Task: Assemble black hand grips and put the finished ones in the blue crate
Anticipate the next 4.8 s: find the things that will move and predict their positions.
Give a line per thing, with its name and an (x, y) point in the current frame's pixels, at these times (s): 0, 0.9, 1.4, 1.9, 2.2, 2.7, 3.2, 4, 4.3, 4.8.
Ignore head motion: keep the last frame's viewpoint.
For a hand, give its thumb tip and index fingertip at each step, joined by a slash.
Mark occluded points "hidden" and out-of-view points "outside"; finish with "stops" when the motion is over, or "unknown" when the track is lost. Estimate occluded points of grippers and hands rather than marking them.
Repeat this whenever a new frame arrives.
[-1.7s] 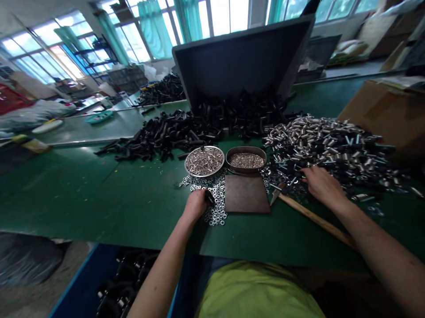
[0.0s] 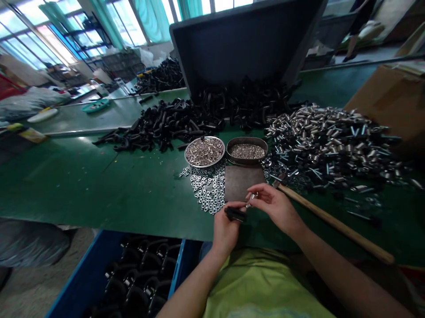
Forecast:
black plastic grip handle: (235, 215) (242, 226) (244, 224) (243, 219) (244, 224) (234, 216) (232, 217) (232, 212) (231, 209) (232, 191)
silver coil spring: (253, 197) (250, 202) (246, 197) (242, 190) (244, 192) (233, 190) (219, 190) (228, 194) (225, 192) (237, 174)
adjusting screw with black knob: hidden hidden hidden hidden hidden (277, 178) (243, 201) (241, 205) (240, 205) (239, 190)
left hand: (244, 210)/(245, 207) (266, 225)/(258, 216) (257, 214)/(254, 214) (235, 191)/(252, 208) (243, 199)/(252, 213) (229, 193)/(242, 204) (227, 195)/(230, 201) (233, 199)/(233, 203) (231, 197)/(231, 201) (245, 198)/(228, 186)
right hand: (250, 200)/(249, 192) (245, 207)/(245, 200) (274, 169)/(272, 172) (252, 191)/(252, 195) (248, 201)/(248, 204) (281, 183)/(280, 179) (252, 203)/(244, 200) (244, 198)/(238, 198) (243, 200)/(238, 201) (237, 181)/(240, 189)

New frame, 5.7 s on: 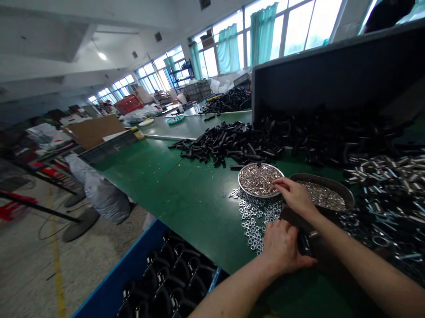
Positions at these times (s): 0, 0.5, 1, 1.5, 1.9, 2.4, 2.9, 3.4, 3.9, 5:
black plastic grip handle: (304, 244) (303, 244) (303, 245) (308, 247) (307, 247) (295, 247) (305, 255) (308, 252) stops
silver coil spring: hidden hidden hidden (319, 237) (318, 237) (302, 224) (317, 231) (321, 244) (321, 246) (319, 237)
left hand: (321, 267)/(300, 233) (314, 263)/(301, 236) (314, 263)/(300, 236) (315, 262)/(309, 232) (316, 263)/(309, 232) (284, 217)/(295, 231) (306, 234)/(310, 239) (319, 274)/(310, 242) (318, 273)/(306, 243) (317, 273)/(306, 244)
right hand: (277, 186)/(273, 185) (312, 227)/(315, 234) (311, 234)/(309, 233) (329, 205)/(325, 204) (310, 192)/(310, 194) (330, 239)/(330, 238) (321, 243)/(321, 240) (345, 258)/(340, 250) outside/(419, 276) (377, 284)/(352, 255)

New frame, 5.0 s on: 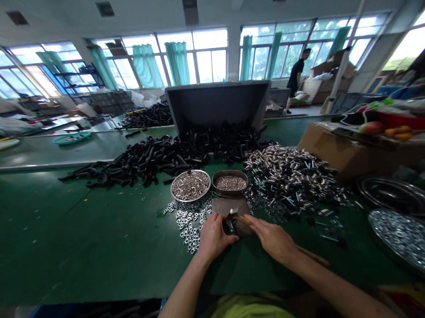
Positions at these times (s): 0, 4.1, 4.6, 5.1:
wooden-handled hammer: (272, 234) hidden hidden (309, 250)
bunch of black plastic handles: (113, 174) (144, 180) (152, 189) (150, 183)
left hand: (236, 240)/(227, 222) (134, 171)/(132, 167) (148, 177)/(149, 172) (150, 170)/(140, 157)

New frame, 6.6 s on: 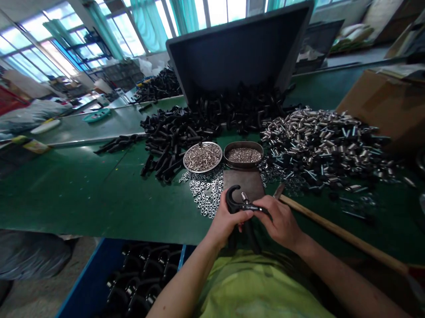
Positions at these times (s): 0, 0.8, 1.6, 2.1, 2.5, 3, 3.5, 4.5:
black plastic grip handle: (251, 228) (246, 209) (246, 204) (239, 199) (239, 199) (239, 199) (240, 201) (241, 203)
silver coil spring: (244, 196) (242, 190) (242, 185) (234, 182) stops
adjusting screw with black knob: (260, 208) hidden hidden hidden (242, 187) stops
wooden-handled hammer: (329, 225) (329, 225) (329, 225) (329, 225) (329, 225) (329, 225) (329, 225) (285, 194)
black hooked grip handle: (232, 203) (230, 201) (233, 192) (225, 197) (225, 197) (225, 197) (226, 199) (227, 191)
left hand: (252, 212)/(237, 189) (245, 206)/(228, 182) (244, 199)/(235, 177) (201, 161)/(200, 161) (203, 158)/(200, 159) (216, 173)/(214, 181) (230, 184)/(228, 187) (232, 191)/(230, 185)
right hand: (256, 209)/(255, 205) (237, 191)/(243, 196) (236, 185)/(238, 188) (207, 156)/(208, 158) (212, 154)/(209, 153) (232, 171)/(234, 175) (233, 176)/(232, 177) (267, 181)/(263, 183)

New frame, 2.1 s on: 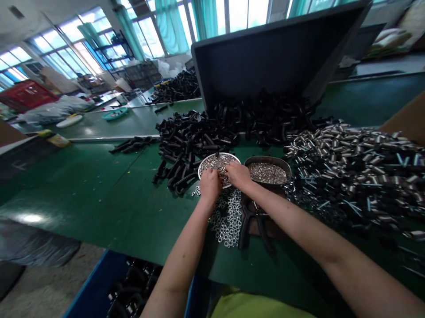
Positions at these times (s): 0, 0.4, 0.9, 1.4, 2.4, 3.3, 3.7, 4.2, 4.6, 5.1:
black plastic grip handle: (262, 227) (262, 227) (262, 227) (263, 232) (264, 233) (261, 234) (242, 214) (251, 222) stops
silver coil spring: (255, 206) (255, 206) (255, 206) (256, 207) (257, 206) (258, 208) (262, 204) stops
adjusting screw with black knob: hidden (267, 216) (267, 216) (268, 217) (270, 218) (270, 222) (250, 198) (250, 207) stops
wooden-handled hammer: (362, 266) (362, 266) (362, 266) (362, 266) (325, 235) (316, 235) (393, 280) (389, 273) stops
black hooked grip handle: (244, 223) (244, 223) (244, 223) (246, 226) (247, 216) (247, 215) (262, 224) (268, 231) stops
left hand: (219, 177)/(218, 176) (221, 174)/(217, 175) (239, 197)/(235, 205) (253, 211)/(251, 214) (256, 220)/(252, 211) (248, 223)/(255, 214) (263, 226)/(261, 218) (261, 228)/(260, 213) (257, 176)/(256, 176) (256, 171)/(255, 170)
right hand: (226, 172)/(227, 174) (232, 171)/(228, 168) (256, 195)/(257, 199) (256, 201)/(255, 201) (302, 216)/(293, 214) (280, 210)/(271, 201) (331, 244)/(327, 233) (262, 180)/(257, 176) (271, 173)/(267, 172) (276, 186)/(274, 183)

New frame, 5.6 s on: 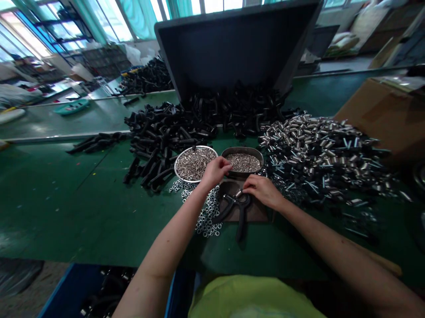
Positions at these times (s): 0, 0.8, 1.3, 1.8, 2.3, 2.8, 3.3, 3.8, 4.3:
black plastic grip handle: (226, 209) (225, 214) (227, 211) (227, 210) (231, 204) (214, 206) (220, 208) (223, 205) (223, 206)
silver coil spring: (238, 194) (237, 194) (238, 193) (239, 192) (237, 195) (226, 196) (231, 201) stops
adjusting screw with black knob: (228, 197) hidden hidden hidden hidden (214, 200) (219, 203) (221, 199) (220, 199)
black hooked grip handle: (242, 216) (244, 216) (244, 216) (244, 216) (245, 216) (228, 218) (233, 221) (236, 220) (236, 221)
left hand: (231, 167)/(230, 167) (233, 199)/(232, 200) (239, 203)/(238, 202) (239, 203)/(238, 200) (236, 210)/(240, 202) (215, 216)/(224, 204) (219, 218)/(230, 207) (226, 218)/(234, 207) (226, 219)/(234, 208)
right hand: (244, 189)/(244, 191) (240, 189)/(240, 190) (240, 190)/(240, 190) (244, 193)/(241, 188) (252, 186)/(249, 187) (246, 198)/(243, 199) (244, 195)/(242, 196) (240, 195)/(241, 195) (240, 195)/(241, 196)

